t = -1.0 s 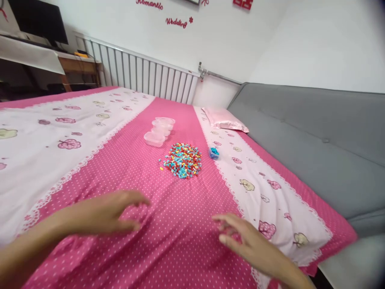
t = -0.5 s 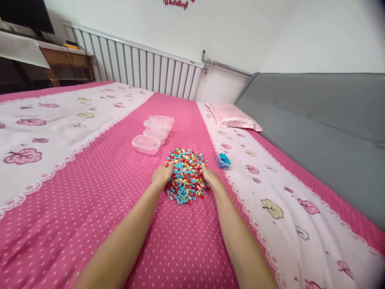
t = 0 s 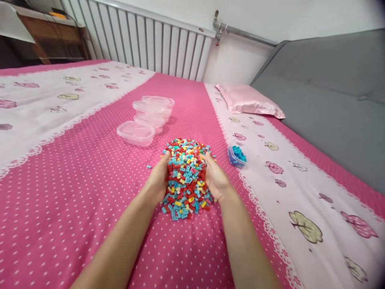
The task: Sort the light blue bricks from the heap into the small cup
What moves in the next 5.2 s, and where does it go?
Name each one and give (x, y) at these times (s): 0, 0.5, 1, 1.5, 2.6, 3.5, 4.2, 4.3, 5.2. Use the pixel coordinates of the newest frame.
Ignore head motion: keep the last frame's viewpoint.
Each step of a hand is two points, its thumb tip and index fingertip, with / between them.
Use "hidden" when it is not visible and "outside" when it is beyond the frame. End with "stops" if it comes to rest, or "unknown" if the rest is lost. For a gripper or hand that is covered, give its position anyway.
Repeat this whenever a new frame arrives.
heap of multicolored toy bricks: (187, 177) (181, 183) (182, 179) (183, 177) (174, 185) (181, 184) (182, 180) (180, 182) (176, 186)
left hand: (173, 152)/(187, 156) (166, 144)/(187, 153) (160, 149)/(158, 149) (171, 147)/(179, 148) (169, 140)/(188, 153) (169, 202)/(174, 176) (175, 179)/(175, 154) (175, 180)/(174, 153) (153, 169)/(154, 159)
right hand: (206, 151)/(191, 153) (212, 144)/(187, 154) (215, 151)/(216, 150) unknown

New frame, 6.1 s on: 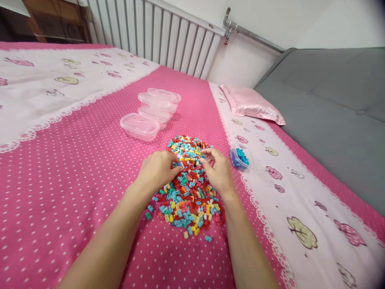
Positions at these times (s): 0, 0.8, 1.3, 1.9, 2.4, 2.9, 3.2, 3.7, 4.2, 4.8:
handful of light blue bricks: hidden hidden hidden hidden hidden hidden hidden (221, 151) (227, 163) (227, 163)
left hand: (182, 167)/(179, 166) (180, 170)/(179, 168) (183, 159)/(185, 157) (170, 145)/(171, 145) (155, 160)/(159, 155) (155, 163)/(160, 156) (155, 166)/(163, 158) (165, 160)/(169, 155) (186, 190)/(196, 184) (188, 176)/(195, 176)
right hand: (203, 159)/(200, 153) (201, 159)/(196, 152) (199, 158)/(194, 154) (203, 153)/(196, 152) (195, 162)/(188, 150) (196, 163)/(193, 160) (198, 163)/(196, 162) (222, 151)/(223, 150) (229, 149)/(231, 150) (228, 149)/(229, 150)

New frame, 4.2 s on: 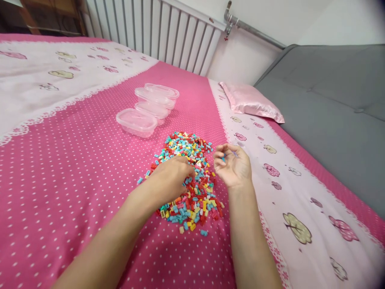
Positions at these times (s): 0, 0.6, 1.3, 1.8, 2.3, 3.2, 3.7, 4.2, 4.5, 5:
left hand: (182, 186)/(193, 180) (185, 172)/(192, 172) (175, 157)/(177, 155) (174, 159)/(176, 156) (174, 159)/(177, 156) (175, 159)/(177, 155) (172, 153)/(172, 147) (124, 194)/(116, 176) (143, 232)/(128, 191) (154, 232)/(143, 187)
right hand: (226, 145)/(228, 146) (226, 145)/(226, 146) (222, 147)/(221, 148) (203, 164)/(204, 163) (206, 164)/(205, 164) (207, 157)/(206, 157) (228, 151)/(231, 149) (250, 195)/(238, 191) (237, 218)/(233, 206) (223, 214)/(219, 203)

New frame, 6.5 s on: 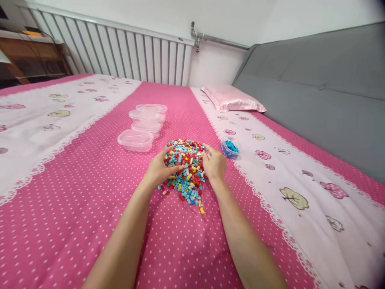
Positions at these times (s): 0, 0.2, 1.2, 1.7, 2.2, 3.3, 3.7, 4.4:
handful of light blue bricks: hidden hidden hidden hidden (214, 157) (197, 158) (211, 154) (217, 153)
left hand: (182, 167)/(174, 148) (174, 168)/(172, 153) (158, 161)/(160, 156) (161, 163)/(162, 161) (158, 158)/(158, 159) (163, 147)/(164, 146) (165, 193)/(167, 173) (177, 178)/(174, 158)
right hand: (203, 152)/(203, 144) (208, 152)/(207, 145) (212, 159)/(210, 156) (208, 157)/(207, 154) (210, 147)/(206, 148) (203, 146)/(193, 144) (218, 142)/(212, 140) (224, 142)/(219, 140)

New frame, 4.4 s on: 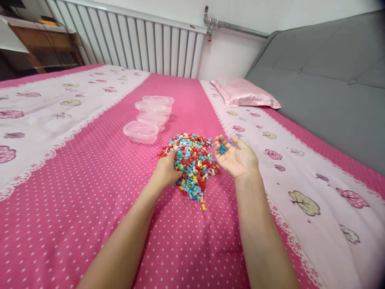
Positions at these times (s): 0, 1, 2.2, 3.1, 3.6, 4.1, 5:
handful of light blue bricks: (222, 149) (225, 148) (225, 149) (214, 151) (193, 160) (208, 151) (216, 150)
left hand: (180, 172)/(177, 151) (191, 153)/(194, 138) (177, 158)/(183, 146) (177, 158)/(177, 155) (189, 151)/(192, 147) (177, 148)/(180, 144) (185, 162)/(189, 158)
right hand: (231, 138)/(225, 135) (233, 137)/(229, 135) (228, 138)/(227, 137) (215, 140)/(213, 139) (198, 143)/(189, 143) (213, 140)/(207, 136) (222, 137)/(218, 135)

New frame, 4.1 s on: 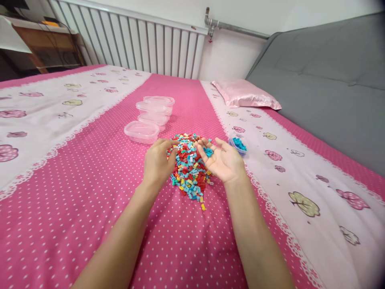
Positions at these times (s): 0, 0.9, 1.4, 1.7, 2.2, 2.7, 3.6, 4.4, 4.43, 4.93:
handful of light blue bricks: (208, 152) (216, 150) (217, 150) (214, 151) (194, 158) (199, 155) (212, 151) (196, 157) (194, 158) (189, 160)
left hand: (177, 148)/(181, 144) (185, 162)/(189, 158) (183, 164)/(185, 161) (183, 160)/(183, 158) (187, 150)/(188, 146) (188, 148)/(187, 144) (189, 190)/(191, 194) (181, 167)/(178, 167) (181, 166)/(178, 166) (179, 152)/(178, 150)
right hand: (214, 140)/(208, 137) (222, 138)/(218, 136) (223, 138)/(219, 135) (220, 138)/(218, 136) (201, 142)/(193, 141) (206, 141)/(196, 139) (219, 138)/(212, 135) (203, 142)/(195, 141) (201, 142)/(193, 142) (195, 145)/(185, 144)

